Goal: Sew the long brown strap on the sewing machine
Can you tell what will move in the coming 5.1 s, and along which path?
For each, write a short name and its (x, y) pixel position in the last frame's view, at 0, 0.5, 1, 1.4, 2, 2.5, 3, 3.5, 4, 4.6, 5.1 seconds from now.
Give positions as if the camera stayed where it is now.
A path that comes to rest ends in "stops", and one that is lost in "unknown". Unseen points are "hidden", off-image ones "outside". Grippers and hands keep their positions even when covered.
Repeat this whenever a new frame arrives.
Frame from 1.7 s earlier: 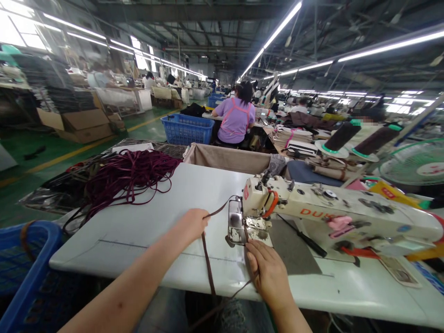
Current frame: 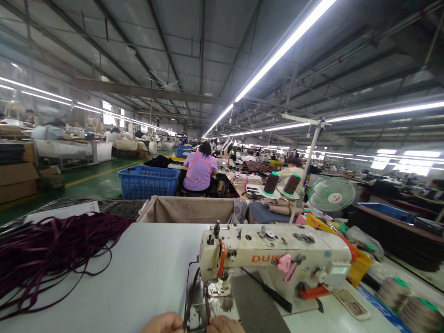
long brown strap: outside (190, 317) outside outside outside outside outside outside outside outside outside

